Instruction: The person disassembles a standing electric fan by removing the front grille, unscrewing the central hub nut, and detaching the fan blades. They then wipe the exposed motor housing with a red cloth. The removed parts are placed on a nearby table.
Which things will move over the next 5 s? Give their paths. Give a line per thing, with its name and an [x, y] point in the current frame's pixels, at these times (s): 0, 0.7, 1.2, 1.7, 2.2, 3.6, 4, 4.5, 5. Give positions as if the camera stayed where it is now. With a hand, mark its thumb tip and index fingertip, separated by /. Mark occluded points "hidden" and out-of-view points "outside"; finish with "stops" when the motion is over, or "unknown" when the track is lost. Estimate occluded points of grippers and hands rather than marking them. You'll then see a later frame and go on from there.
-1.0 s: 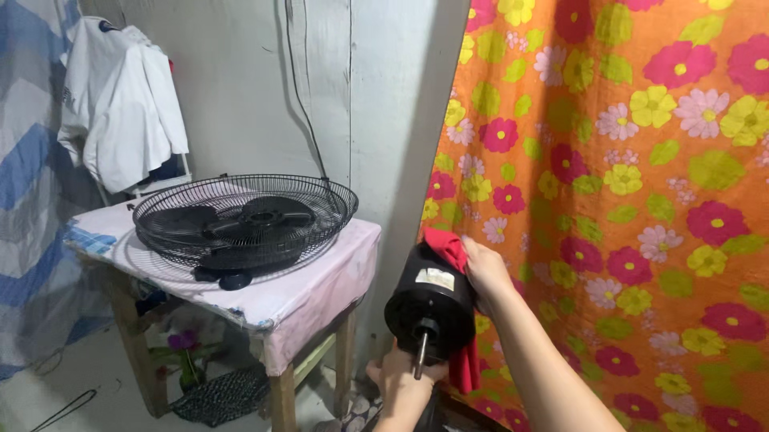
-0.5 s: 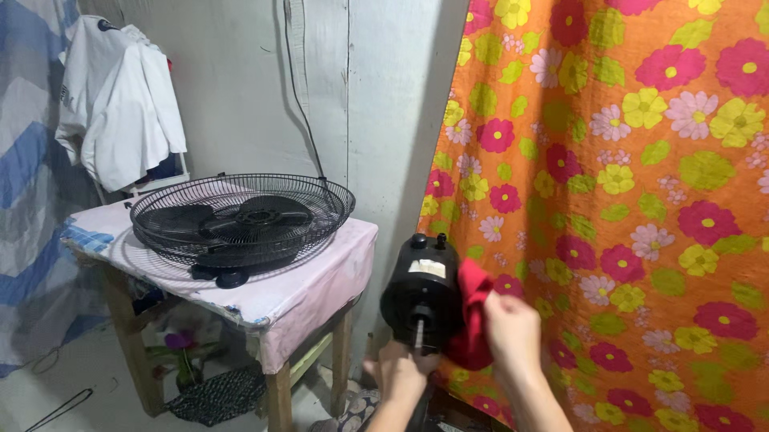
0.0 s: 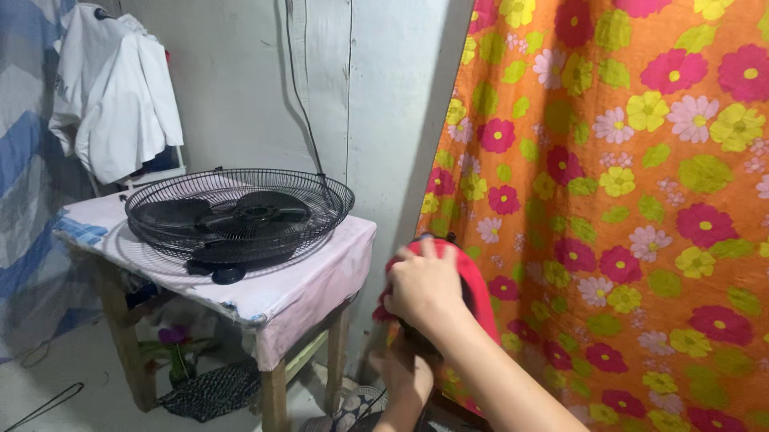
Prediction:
red cloth: [466, 282] [402, 307] [495, 315] [440, 323] [438, 329] [439, 315] [403, 395] [404, 399] [392, 411]
black fan motor housing on stand: [425, 295] [408, 271] [414, 267] [413, 265] [411, 267] [412, 267] [396, 276] [384, 273] [403, 269]
left hand: [421, 342]/[414, 323] [430, 323]/[415, 311] [429, 324]/[408, 307] [430, 321]/[411, 310] [429, 320]/[413, 311] [431, 317]/[418, 302] [422, 326]/[408, 318] [412, 329]/[391, 330] [428, 321]/[418, 308]
right hand: [389, 298]/[399, 283] [428, 273]/[426, 266] [526, 298]/[530, 288] [444, 320]/[442, 311] [442, 317]/[442, 298] [429, 343]/[434, 328] [424, 374]/[427, 366] [413, 378]/[412, 374] [405, 390]/[403, 385]

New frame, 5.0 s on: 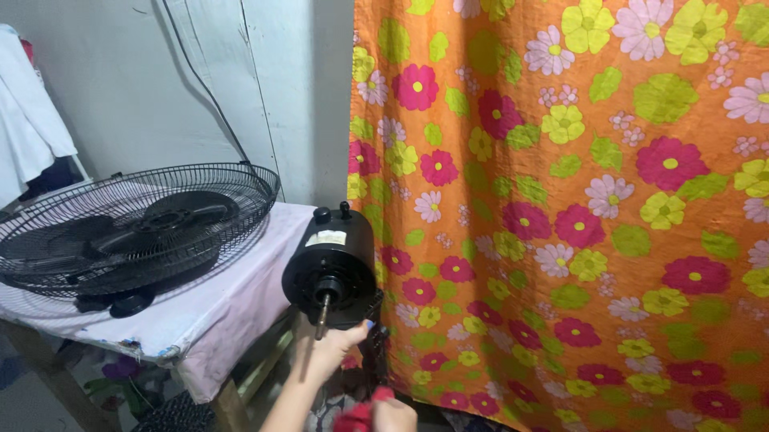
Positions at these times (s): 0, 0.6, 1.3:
red cloth: [361, 416] [416, 388] [396, 397]
black fan motor housing on stand: [330, 266] [357, 257] [352, 247]
left hand: [369, 324]/[356, 309] [384, 317]/[370, 305] [373, 308]/[366, 292]
right hand: [372, 390]/[372, 384] [396, 307]/[401, 330] [388, 357]/[392, 331]

